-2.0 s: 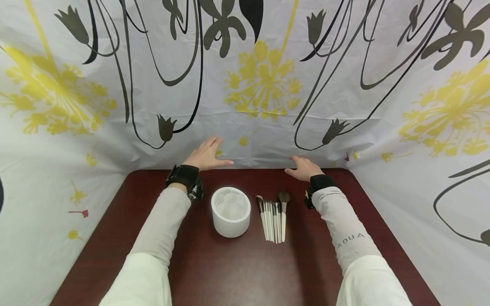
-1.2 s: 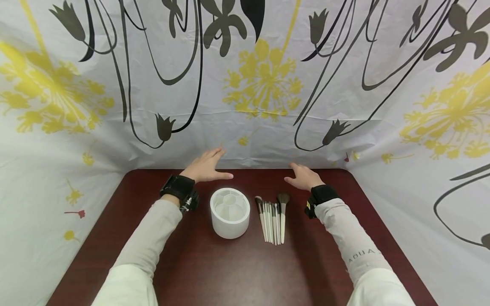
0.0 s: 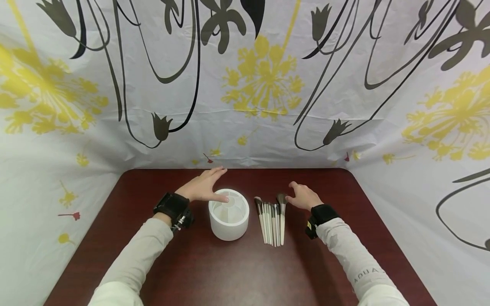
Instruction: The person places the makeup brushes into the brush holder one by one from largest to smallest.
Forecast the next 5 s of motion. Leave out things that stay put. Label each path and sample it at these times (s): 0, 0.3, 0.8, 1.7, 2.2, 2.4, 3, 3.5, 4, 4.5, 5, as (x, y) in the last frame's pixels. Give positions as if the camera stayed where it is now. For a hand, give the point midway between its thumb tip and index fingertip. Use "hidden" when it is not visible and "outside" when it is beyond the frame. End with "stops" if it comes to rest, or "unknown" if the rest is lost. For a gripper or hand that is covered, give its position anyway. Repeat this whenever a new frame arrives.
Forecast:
large fluffy powder brush: (283, 217) (283, 217) (283, 217) (283, 217) (282, 216) (283, 217) (283, 216) (283, 216) (286, 212) (287, 207) (288, 205)
left hand: (230, 185) (232, 190) (234, 196) (234, 205) stops
right hand: (291, 193) (290, 198) (290, 204) (288, 216) (288, 220) (287, 220) (286, 220) (286, 220) (289, 217) (291, 212) (291, 210)

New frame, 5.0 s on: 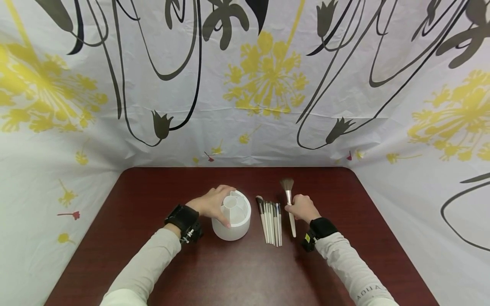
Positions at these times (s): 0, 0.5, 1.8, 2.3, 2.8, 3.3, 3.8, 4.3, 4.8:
large fluffy powder brush: (290, 205) (288, 202) (280, 192) (276, 189) (271, 187) (267, 186) (264, 184) (260, 183) (257, 183)
right hand: (293, 210) (293, 208) (283, 198) (279, 196) (274, 194) (270, 192) (266, 192) (262, 191) (257, 192)

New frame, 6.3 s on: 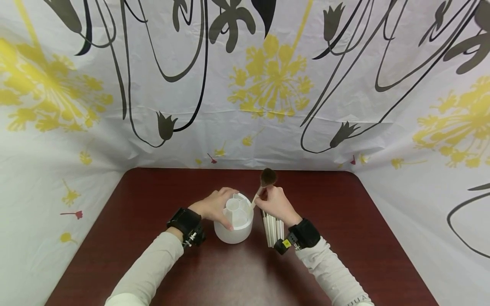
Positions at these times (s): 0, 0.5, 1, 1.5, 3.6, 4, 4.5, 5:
large fluffy powder brush: (260, 190) (259, 193) (259, 197) (259, 201) (258, 195) stops
right hand: (260, 198) (259, 200) (258, 204) (257, 208) (273, 211) (280, 210) (284, 213) (276, 220)

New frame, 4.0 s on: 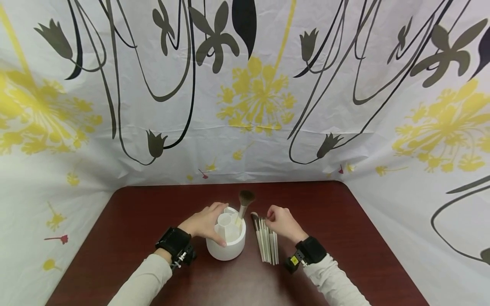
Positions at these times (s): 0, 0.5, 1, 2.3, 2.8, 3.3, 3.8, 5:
right hand: (270, 221) (274, 223) (267, 231) (261, 240) (261, 238) (261, 238) (260, 238) (265, 236)

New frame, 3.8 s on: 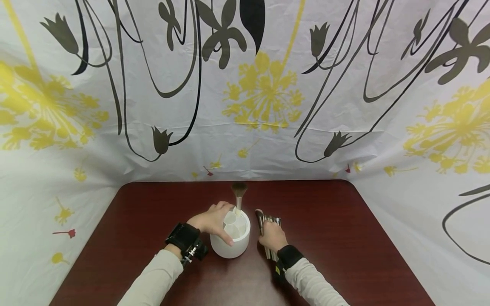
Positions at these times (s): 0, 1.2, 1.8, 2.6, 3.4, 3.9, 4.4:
medium angled makeup brush: (263, 230) (265, 228) (268, 223) (270, 220) (268, 213) (268, 213) (267, 209)
right hand: (265, 237) (270, 235) (273, 229) (276, 224) (271, 214) (271, 213) (270, 210)

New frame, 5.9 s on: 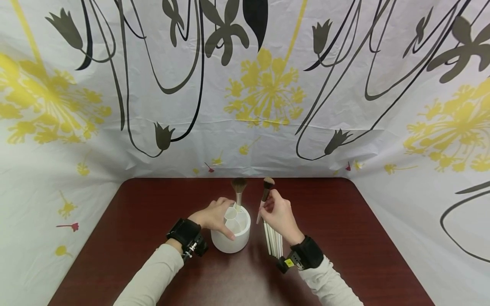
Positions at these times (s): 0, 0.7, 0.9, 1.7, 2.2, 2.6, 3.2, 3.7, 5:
medium angled makeup brush: (263, 201) (255, 204) (254, 206) (253, 209) (253, 211) (252, 213) (248, 219) stops
right hand: (265, 205) (258, 206) (257, 207) (256, 212) (255, 215) (254, 216) (260, 216) (270, 216) (281, 225)

